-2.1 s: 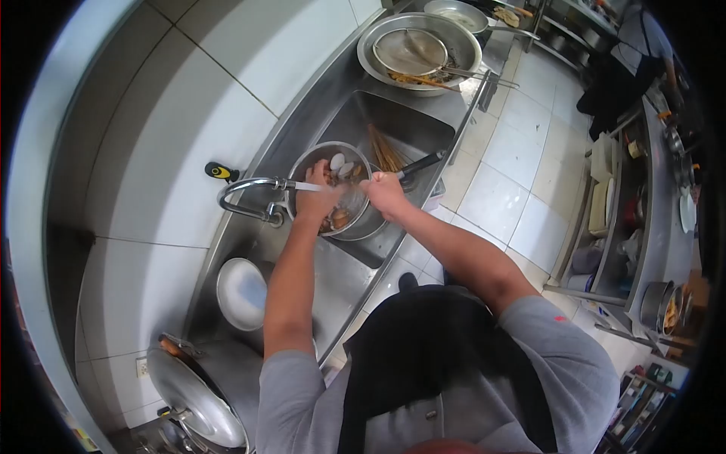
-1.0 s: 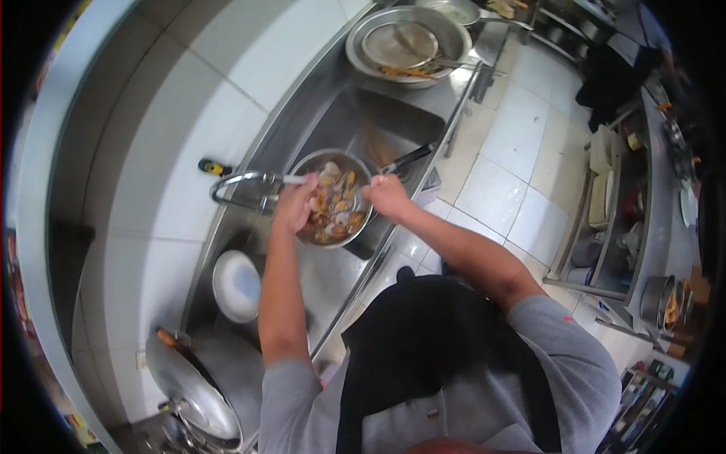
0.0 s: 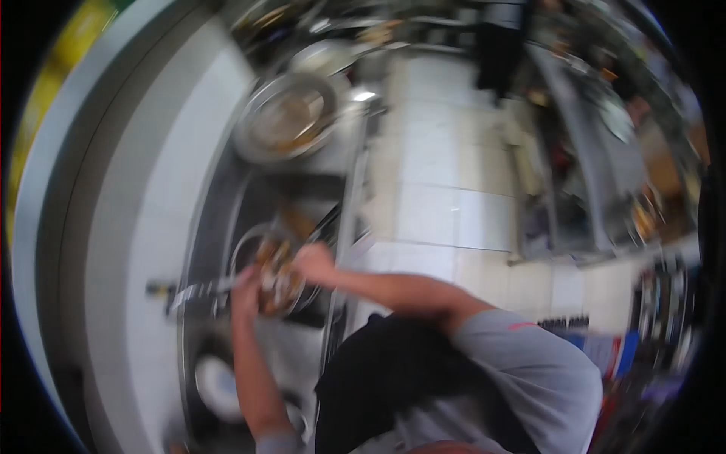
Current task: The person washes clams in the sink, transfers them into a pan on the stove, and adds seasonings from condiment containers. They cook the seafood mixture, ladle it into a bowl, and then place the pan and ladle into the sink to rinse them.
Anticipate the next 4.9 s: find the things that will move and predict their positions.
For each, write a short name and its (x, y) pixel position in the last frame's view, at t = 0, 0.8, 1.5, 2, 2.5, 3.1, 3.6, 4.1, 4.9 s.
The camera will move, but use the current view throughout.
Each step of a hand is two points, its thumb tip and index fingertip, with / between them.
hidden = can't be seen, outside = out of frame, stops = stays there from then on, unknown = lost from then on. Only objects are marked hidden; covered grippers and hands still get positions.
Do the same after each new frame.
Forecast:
perforated steel colander bowl: (270, 270) (261, 274) (261, 276) (265, 278) (267, 278) (268, 279) (270, 282) (274, 281) (276, 284)
left hand: (261, 277)/(262, 268) (249, 286)/(243, 274) (260, 291)/(252, 289) (247, 282)/(252, 272) (248, 284)/(248, 271) (245, 279)/(244, 270) (251, 277)/(248, 270) stops
right hand: (294, 269)/(299, 266) (289, 264)/(298, 267) (288, 264)/(300, 268) (292, 266)/(303, 270) (292, 267)/(304, 271) (293, 269)/(305, 274) (297, 271)/(307, 275) (299, 273)/(310, 278) (301, 275)/(311, 281)

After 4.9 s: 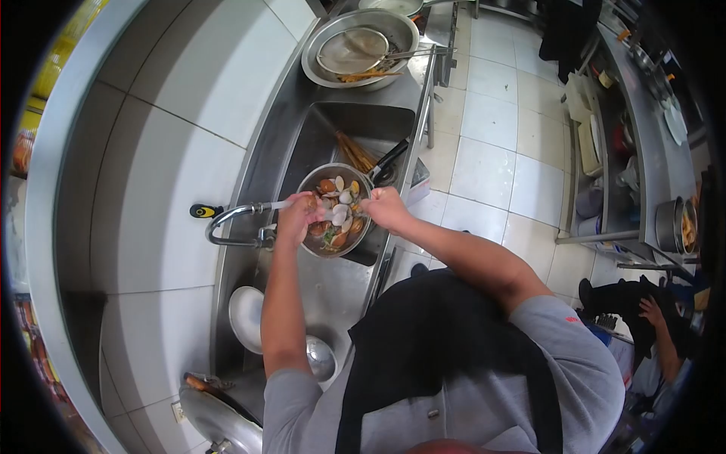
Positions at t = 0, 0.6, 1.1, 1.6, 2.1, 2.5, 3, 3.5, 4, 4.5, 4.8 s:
perforated steel colander bowl: (335, 210) (327, 216) (317, 213) (332, 210) (341, 214) (337, 219) (364, 208) (349, 193) (321, 196) (311, 193) (315, 192)
bunch of clams and seafood: (337, 212) (328, 222) (319, 210) (334, 214) (342, 208) (339, 215) (358, 206) (355, 194) (330, 202) (320, 191) (324, 195)
left hand: (310, 198)/(310, 194) (309, 205)/(307, 208) (341, 227)/(340, 209) (347, 226)/(348, 217) (354, 235)/(353, 225) (352, 247)/(355, 232) (361, 237)/(369, 232) (375, 213)/(369, 196) (321, 197)/(308, 185) (329, 216)/(324, 190) (307, 201)/(304, 187)
right hand: (362, 204)/(372, 210) (357, 211)/(366, 217) (348, 204)/(359, 209) (345, 218)/(362, 215) (364, 208)/(370, 213) (363, 212)/(368, 213) (379, 212)/(387, 216) (368, 196)/(369, 199) (348, 187)/(358, 193) (341, 182)/(353, 184) (347, 180)/(358, 184)

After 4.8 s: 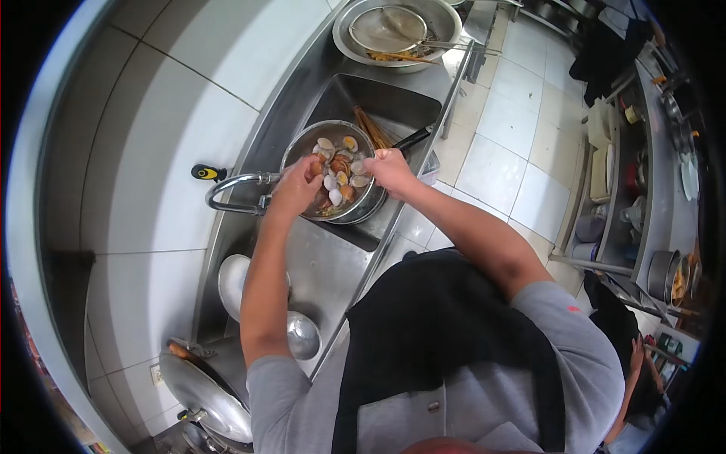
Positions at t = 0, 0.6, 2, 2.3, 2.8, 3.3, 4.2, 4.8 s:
perforated steel colander bowl: (328, 170) (330, 177) (346, 193) (335, 187) (333, 176) (332, 177) (342, 183) (350, 187)
bunch of clams and seafood: (337, 175) (338, 180) (350, 201) (340, 195) (337, 178) (339, 182) (348, 188) (355, 193)
left hand: (318, 177)/(317, 162) (317, 177)/(319, 159) (330, 171)/(331, 173) (340, 188)/(323, 171) (329, 191)/(328, 189) (317, 177)/(323, 171) (331, 180)/(333, 176) (333, 179)/(335, 180)
right hand: (363, 163)/(375, 169) (363, 170)/(372, 175) (374, 186)/(385, 193) (367, 180)/(377, 189) (362, 175)/(370, 179) (365, 170)/(375, 176) (373, 175)/(383, 186) (376, 180)/(386, 189)

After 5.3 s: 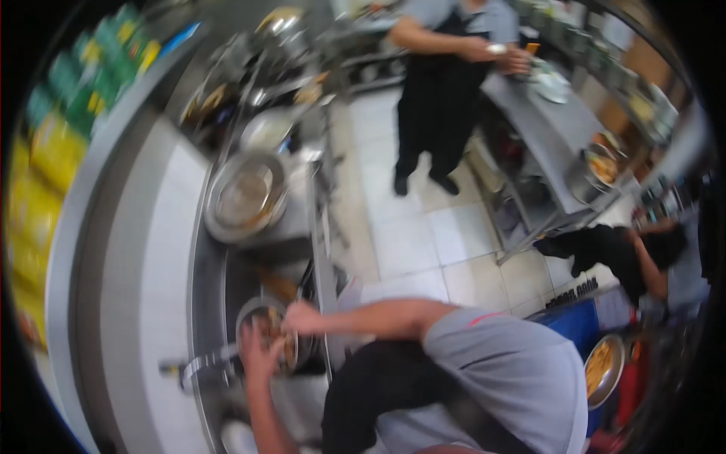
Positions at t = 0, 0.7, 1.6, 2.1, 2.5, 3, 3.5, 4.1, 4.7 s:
perforated steel colander bowl: (268, 335) (252, 343) (251, 331) (250, 333) (247, 330) (249, 324) (252, 328) (265, 311) (255, 294)
bunch of clams and seafood: (272, 336) (264, 344) (259, 330) (257, 333) (254, 324) (259, 323) (262, 328) (276, 315) (265, 300)
left hand: (281, 342)/(255, 324) (246, 343)/(242, 338) (251, 345)/(240, 336) (255, 346)/(246, 329) (267, 343)/(260, 338) (258, 344)/(251, 344) (252, 340)/(245, 341) (241, 361)/(243, 359) (224, 363)/(227, 358)
right hand: (289, 328)/(294, 323) (272, 327)/(283, 328) (275, 318)/(285, 322) (275, 322)/(283, 319) (269, 316)/(282, 319) (271, 311)/(279, 314) (273, 314)/(280, 315) (286, 298)/(295, 301) (276, 274)/(279, 277)

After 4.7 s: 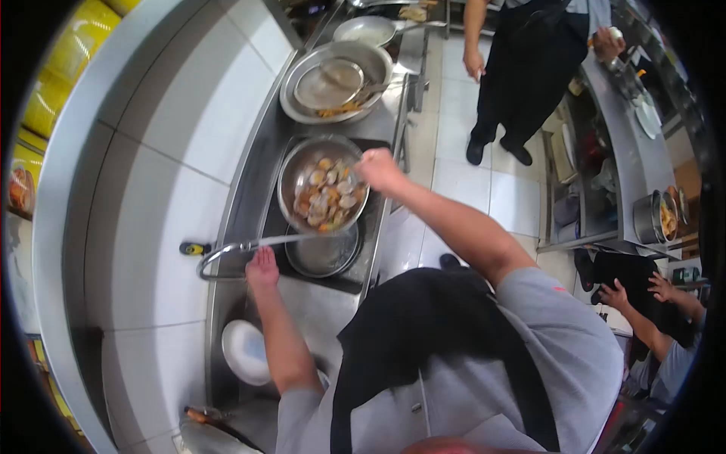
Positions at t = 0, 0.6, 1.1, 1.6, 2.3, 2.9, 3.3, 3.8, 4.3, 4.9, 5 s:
perforated steel colander bowl: (323, 185) (338, 188) (337, 182) (327, 145) outside (360, 7) outside outside outside outside outside
bunch of clams and seafood: (329, 195) (342, 197) (337, 193) (314, 179) (369, 6) (361, 34) (366, 38) stops
left hand: (252, 252)/(258, 248) (250, 251)/(254, 248) (260, 259)/(263, 256) (303, 258)/(305, 256) (335, 231)/(336, 231) (369, 194)/(370, 198) (374, 188)/(375, 191) (323, 34)/(316, 35) outside outside outside
right hand: (355, 171)/(357, 174) (367, 173)/(375, 177) (369, 176)/(376, 181) (353, 122)/(365, 119) outside (374, 8)/(374, 8) (376, 0)/(376, 1) outside outside outside outside

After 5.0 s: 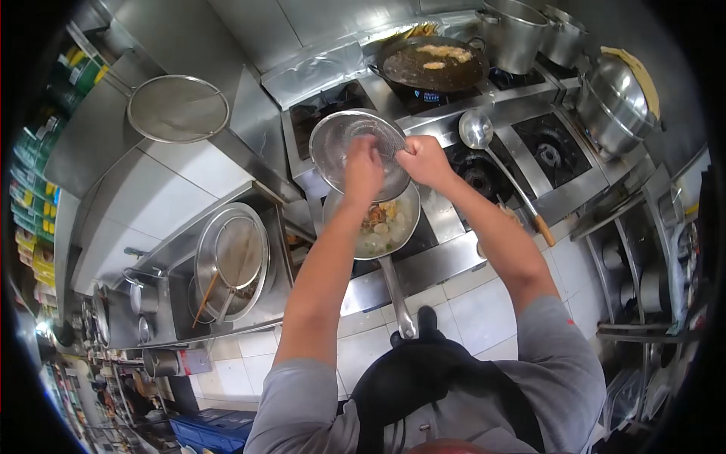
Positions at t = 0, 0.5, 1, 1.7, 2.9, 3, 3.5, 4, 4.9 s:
perforated steel colander bowl: (361, 155) (365, 158) (361, 155) (329, 302) (335, 438) (308, 429) (179, 399) (158, 340) (168, 317)
left hand: (369, 151)/(368, 139) (361, 178)/(364, 167) (365, 192)/(356, 181) outside outside outside outside (155, 343)/(149, 338) (159, 308)/(163, 305)
right hand: (401, 154)/(411, 160) (405, 154)/(416, 157) (396, 159)/(404, 157) (378, 261)/(381, 256) (334, 423)/(343, 419) (310, 414)/(319, 412) (170, 383)/(177, 380) (143, 323)/(146, 320) (141, 273)/(144, 274)

